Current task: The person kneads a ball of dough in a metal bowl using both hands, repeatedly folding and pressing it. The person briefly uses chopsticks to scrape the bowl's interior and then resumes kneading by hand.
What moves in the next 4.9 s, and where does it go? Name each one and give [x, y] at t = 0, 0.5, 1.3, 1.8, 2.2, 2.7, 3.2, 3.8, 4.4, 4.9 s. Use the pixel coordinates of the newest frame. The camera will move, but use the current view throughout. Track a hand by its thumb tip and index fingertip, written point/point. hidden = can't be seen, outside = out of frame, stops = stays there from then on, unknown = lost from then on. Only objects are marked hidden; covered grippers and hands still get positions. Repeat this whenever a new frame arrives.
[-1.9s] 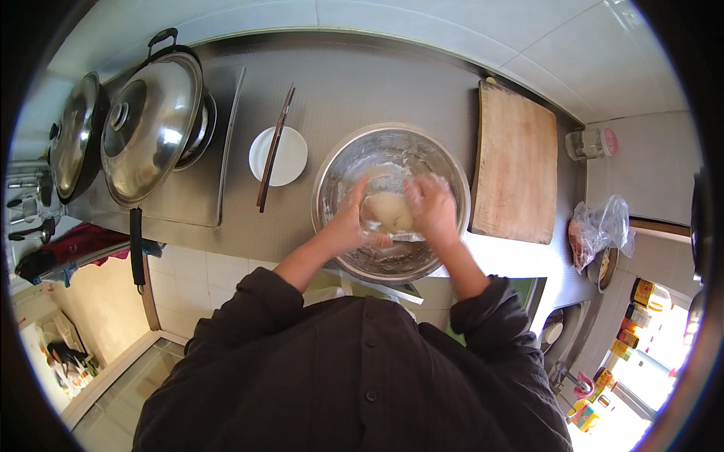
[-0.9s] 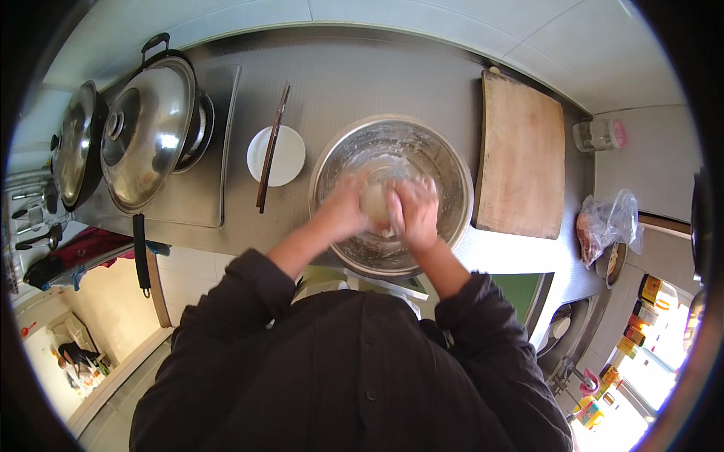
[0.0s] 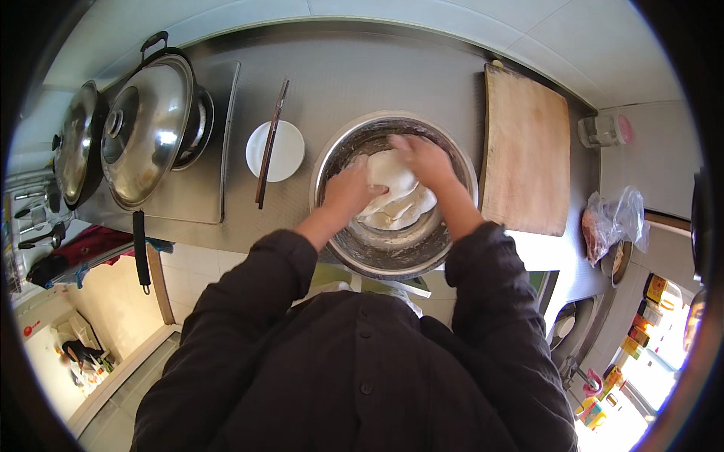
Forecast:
ball of white dough: [393, 192] [382, 222] [391, 203] [388, 207] [385, 197] [395, 221] [386, 201] [391, 232] [385, 209] [382, 214]
left hand: [385, 191]/[364, 163] [385, 241]/[384, 194] [390, 231]/[381, 179] [377, 213]/[363, 188] [381, 198]/[369, 167] [396, 249]/[390, 197] [378, 197]/[367, 166] [392, 252]/[385, 205] [395, 205]/[376, 168] [262, 153]/[262, 121]
right hand: [392, 139]/[398, 150] [394, 212]/[403, 200] [404, 179]/[405, 180] [375, 178]/[383, 175] [385, 143]/[397, 156] [406, 200]/[411, 201] [383, 165]/[386, 162] [394, 221]/[400, 210] [386, 166]/[390, 166] [395, 178]/[399, 178]

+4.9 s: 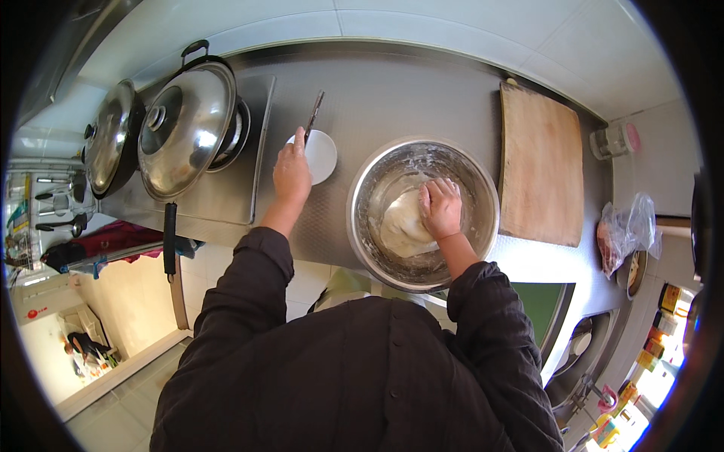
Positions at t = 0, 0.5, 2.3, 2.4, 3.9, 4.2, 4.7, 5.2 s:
pair of dark wooden chopsticks: [301, 147] [344, 205] [376, 181] [378, 182] [376, 204] [375, 200] [360, 187] [369, 182]
left hand: [298, 160]/[299, 129] [350, 217]/[361, 198] [380, 189]/[393, 172] [380, 188]/[394, 172] [385, 192]/[387, 184] [387, 191]/[390, 185] [362, 193]/[375, 181] [375, 191]/[388, 174]
right hand: [421, 188]/[425, 188] [389, 234]/[401, 207] unknown

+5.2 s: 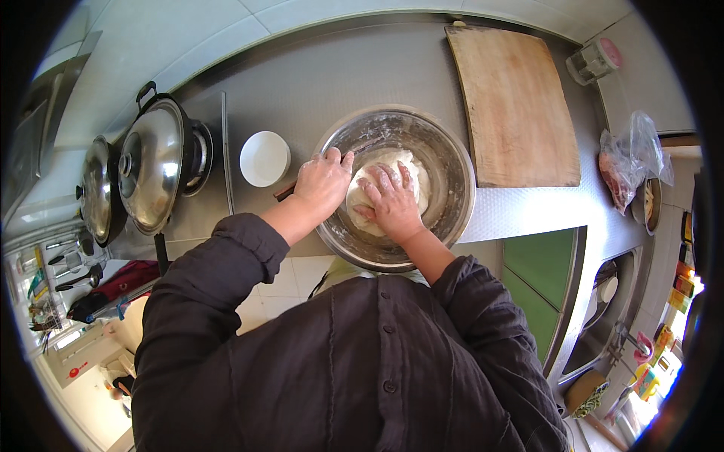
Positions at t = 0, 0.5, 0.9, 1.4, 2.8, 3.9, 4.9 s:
ball of white dough: [388, 192] [387, 191] [386, 189] [424, 194] [405, 194] stops
large steel mixing bowl: [394, 188] [394, 188] [394, 188] [391, 180] [394, 174] stops
pair of dark wooden chopsticks: [325, 167] [320, 170] [316, 176] [308, 193] [333, 192] [365, 170] [347, 178]
left hand: [333, 174]/[344, 154] [330, 176]/[333, 160] [318, 185]/[332, 161] [315, 198]/[324, 180] [342, 189]/[351, 174] [367, 175]/[382, 159] [346, 184]/[362, 167]
right hand: [359, 207]/[362, 181] [361, 207]/[365, 179] [374, 213]/[369, 177] [436, 224]/[446, 202] [418, 228]/[404, 197] stops

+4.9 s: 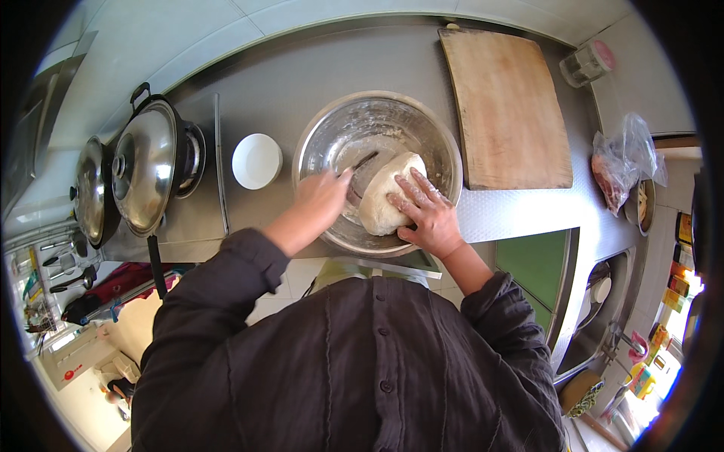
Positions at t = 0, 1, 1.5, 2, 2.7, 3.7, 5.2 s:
pair of dark wooden chopsticks: [335, 181] [330, 197] [327, 197] [313, 220] [311, 197] [305, 171] [299, 177]
left hand: [335, 187]/[351, 170] [330, 205]/[340, 186] [328, 204]/[340, 186] [325, 218]/[337, 199] [321, 197]/[328, 183] [315, 169]/[319, 164] [318, 171]/[317, 169]

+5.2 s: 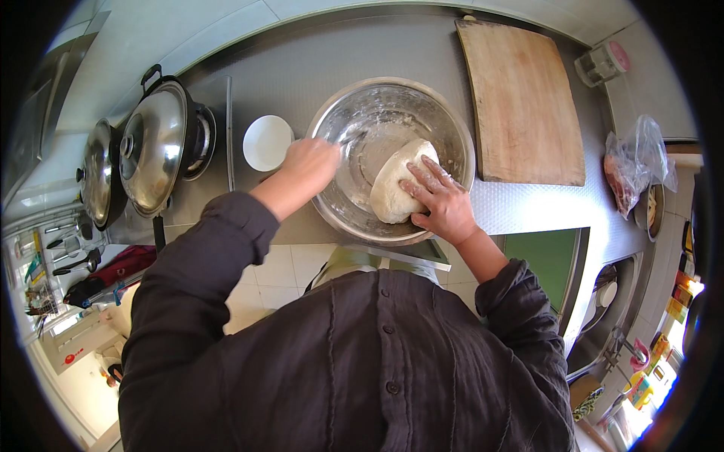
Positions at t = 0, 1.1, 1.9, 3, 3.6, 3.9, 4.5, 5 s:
ball of white dough: [402, 181] [400, 184] [398, 184] [369, 150] stops
large steel mixing bowl: [390, 162] [385, 166] [381, 170] [374, 170] stops
pair of dark wooden chopsticks: [311, 160] [287, 183] [287, 162] [330, 206] [330, 204] [328, 207] [334, 209] [343, 206]
left hand: [332, 155]/[330, 153] [298, 184]/[304, 185] [299, 173]/[304, 173] [342, 207]/[358, 193] [344, 203]/[356, 188] [342, 208]/[356, 189] [341, 213]/[357, 197] [348, 208]/[366, 192]
right hand: [418, 214]/[402, 184] [415, 211]/[400, 182] [412, 215]/[396, 185] [445, 169]/[438, 149] [441, 170]/[437, 159] stops

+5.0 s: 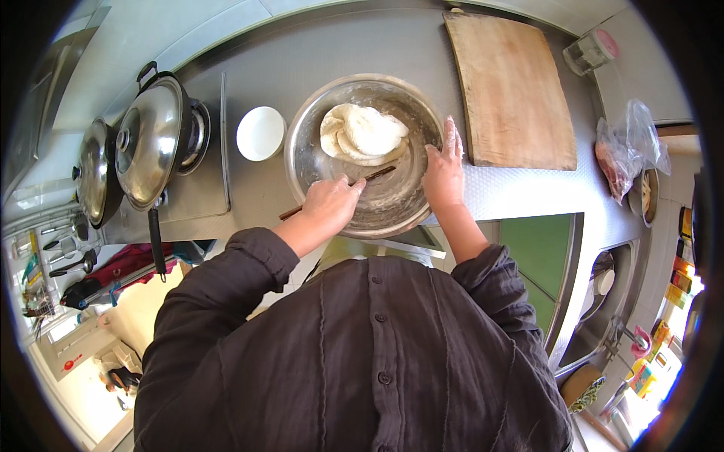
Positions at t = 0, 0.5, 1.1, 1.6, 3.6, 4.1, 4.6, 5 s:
pair of dark wooden chopsticks: [338, 192] [306, 211] [317, 200] [329, 203] [349, 220] [334, 206] [312, 218] [292, 194]
left hand: [343, 194]/[361, 179] [313, 212]/[335, 203] [324, 202]/[337, 204] [339, 205]/[356, 205] [365, 219]/[375, 201] [345, 206]/[357, 189] [327, 209]/[337, 195] [310, 184]/[317, 173]

